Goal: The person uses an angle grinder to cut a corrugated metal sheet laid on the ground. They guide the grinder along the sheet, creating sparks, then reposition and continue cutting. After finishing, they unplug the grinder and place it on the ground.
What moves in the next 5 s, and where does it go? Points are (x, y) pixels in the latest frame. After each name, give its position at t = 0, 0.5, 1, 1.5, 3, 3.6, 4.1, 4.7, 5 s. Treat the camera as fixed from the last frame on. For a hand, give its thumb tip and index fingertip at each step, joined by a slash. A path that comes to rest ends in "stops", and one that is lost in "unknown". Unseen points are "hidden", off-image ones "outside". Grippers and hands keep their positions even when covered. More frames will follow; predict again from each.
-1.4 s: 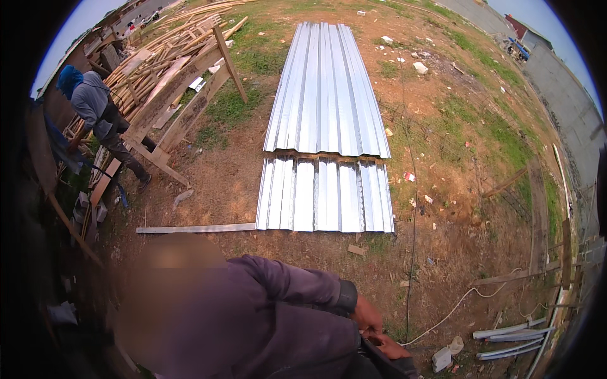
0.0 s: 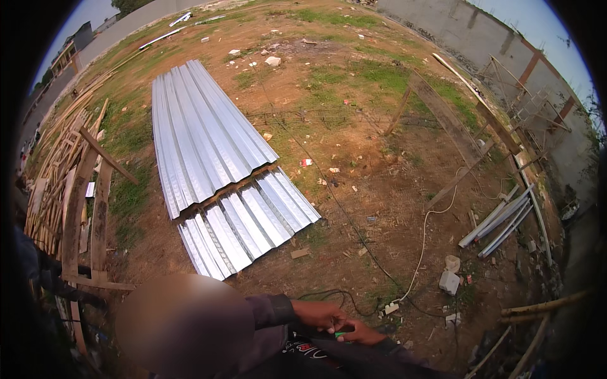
small green and black tape measure: (340, 334) (348, 331) hidden hidden hidden hidden hidden (133, 119) (130, 115)
left hand: (333, 332)/(333, 330) (327, 329)/(331, 326) (314, 304)/(310, 300) (238, 291)/(235, 289) (143, 213)/(146, 214) (133, 166)/(134, 167) (145, 134)/(146, 135) (130, 116)/(132, 117) (128, 115)/(129, 117)
right hand: (337, 339)/(331, 329) (349, 329)/(338, 321) (318, 302)/(316, 295) (220, 289)/(222, 282) (133, 213)/(137, 213) (123, 158)/(128, 159) (134, 129)/(138, 129) (132, 121)/(135, 117) (126, 117)/(127, 115)

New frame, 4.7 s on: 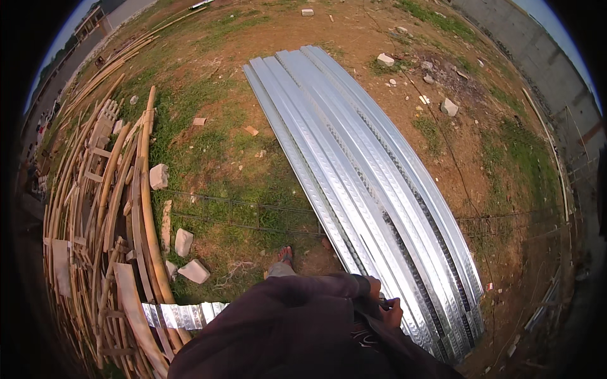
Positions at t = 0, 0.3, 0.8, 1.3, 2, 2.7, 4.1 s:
long corrugated metal sheet: (370, 180) (370, 180) (370, 180) (370, 180) (370, 180) (370, 180) (388, 86)
small green and black tape measure: (384, 304) (371, 294) (344, 274) (336, 270) hidden hidden hidden
left hand: (378, 302)/(373, 294) (358, 289)/(355, 285) (343, 263)/(338, 261) (336, 257)/(329, 256) (330, 220)/(329, 219) (285, 181)/(286, 188) (377, 58)/(373, 50)
right hand: (378, 306)/(390, 303) (358, 299)/(372, 303) (337, 269)/(352, 280) (329, 264)/(344, 274) (331, 259)/(339, 260) (313, 235)/(309, 236) (458, 128)/(458, 130)

